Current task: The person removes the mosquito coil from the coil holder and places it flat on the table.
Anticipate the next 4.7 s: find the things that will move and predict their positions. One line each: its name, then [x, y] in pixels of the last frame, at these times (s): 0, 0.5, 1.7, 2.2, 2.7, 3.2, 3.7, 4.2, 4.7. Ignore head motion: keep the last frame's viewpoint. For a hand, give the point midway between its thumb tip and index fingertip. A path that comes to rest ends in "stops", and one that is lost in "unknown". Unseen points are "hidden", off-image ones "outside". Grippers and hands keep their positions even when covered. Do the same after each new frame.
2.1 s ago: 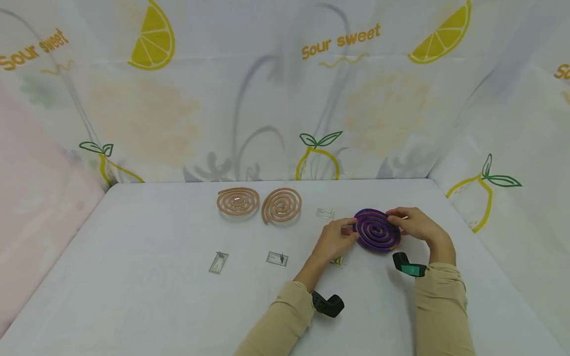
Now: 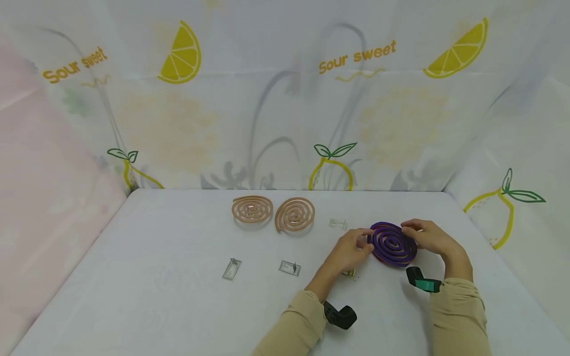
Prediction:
left hand: [369, 240] [367, 238] [349, 226] [322, 215] [305, 207] [293, 203] stops
right hand: [399, 228] [394, 221] [364, 213] [343, 212] [323, 209] [317, 209] [312, 210] [308, 217] [310, 218]

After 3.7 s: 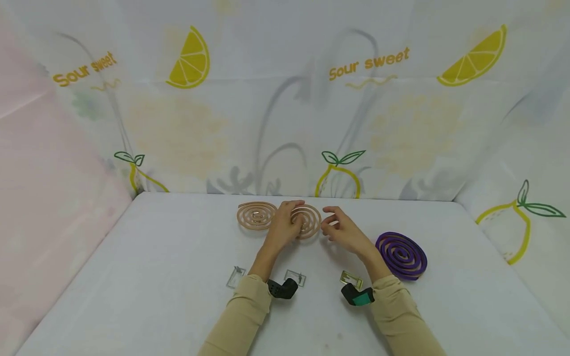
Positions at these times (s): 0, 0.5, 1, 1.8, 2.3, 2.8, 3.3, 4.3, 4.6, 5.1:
tan mosquito coil: [302, 222] [303, 222] [305, 223] [305, 223] [304, 222] [304, 221] [306, 221] [312, 220] [315, 223] [320, 226]
right hand: [318, 218] [315, 224] [316, 226] [317, 227] [317, 227] [317, 226] [318, 224] [325, 218] [327, 220] [331, 220]

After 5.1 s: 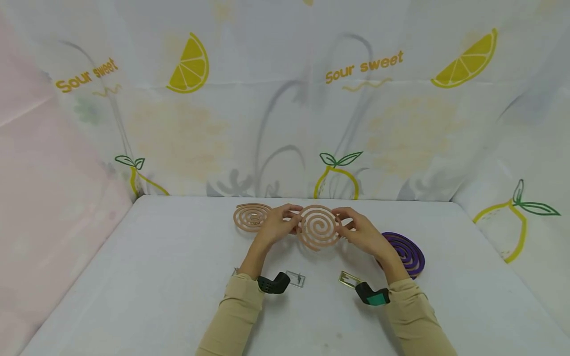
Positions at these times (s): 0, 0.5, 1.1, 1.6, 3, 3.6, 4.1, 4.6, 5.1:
tan mosquito coil: [318, 226] [322, 229] [329, 231] [332, 231] [340, 233] [344, 234] [348, 235] [354, 237] [361, 239]
left hand: [297, 213] [302, 217] [307, 219] [311, 219] [318, 224] [322, 226] [327, 230] [331, 230] [338, 235]
right hand: [330, 221] [335, 221] [340, 220] [343, 221] [350, 221] [355, 220] [359, 220] [363, 221] [369, 222]

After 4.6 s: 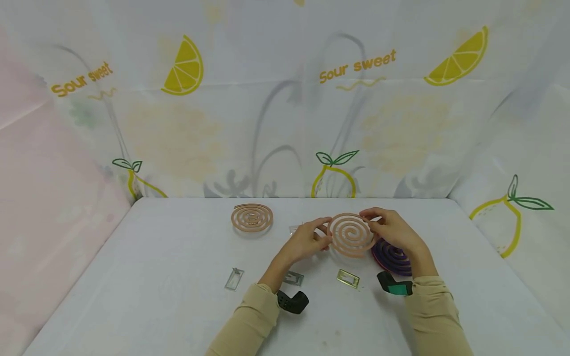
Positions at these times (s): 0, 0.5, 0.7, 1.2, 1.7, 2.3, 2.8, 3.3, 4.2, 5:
tan mosquito coil: [351, 235] [357, 237] [360, 237] [363, 239] [371, 240] [382, 243] [389, 245] [395, 246] stops
left hand: [328, 229] [334, 234] [336, 235] [340, 236] [346, 238] [357, 239] [365, 242] [372, 243] stops
right hand: [359, 220] [365, 220] [367, 221] [369, 222] [377, 224] [387, 226] [392, 227] [398, 229] stops

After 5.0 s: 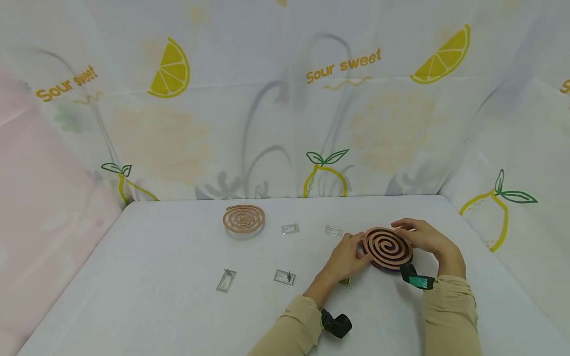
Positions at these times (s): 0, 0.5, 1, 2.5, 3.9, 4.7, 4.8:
left hand: [363, 245] [360, 241] [347, 229] [222, 201] [214, 215] stops
right hand: [390, 229] [384, 219] [369, 216] [303, 218] [261, 216] [255, 219] [254, 219]

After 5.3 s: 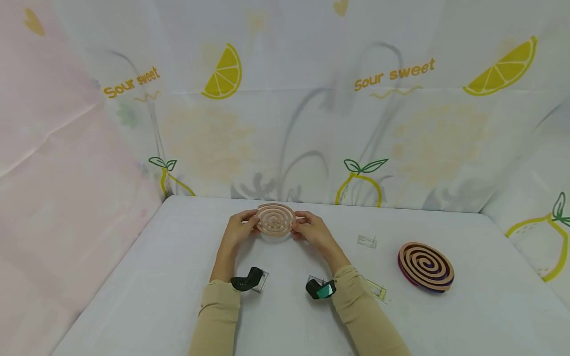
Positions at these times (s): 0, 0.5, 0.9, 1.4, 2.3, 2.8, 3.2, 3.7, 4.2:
tan mosquito coil: [276, 220] [279, 218] [283, 218] [290, 219] [311, 222] [322, 225] [333, 228] [340, 230] [348, 234]
left hand: [253, 215] [255, 214] [260, 214] [267, 211] [289, 213] [300, 216] [310, 220] [317, 223] [324, 226]
right hand: [288, 221] [292, 219] [297, 218] [304, 217] [325, 220] [338, 221] [349, 221] [356, 222] [365, 226]

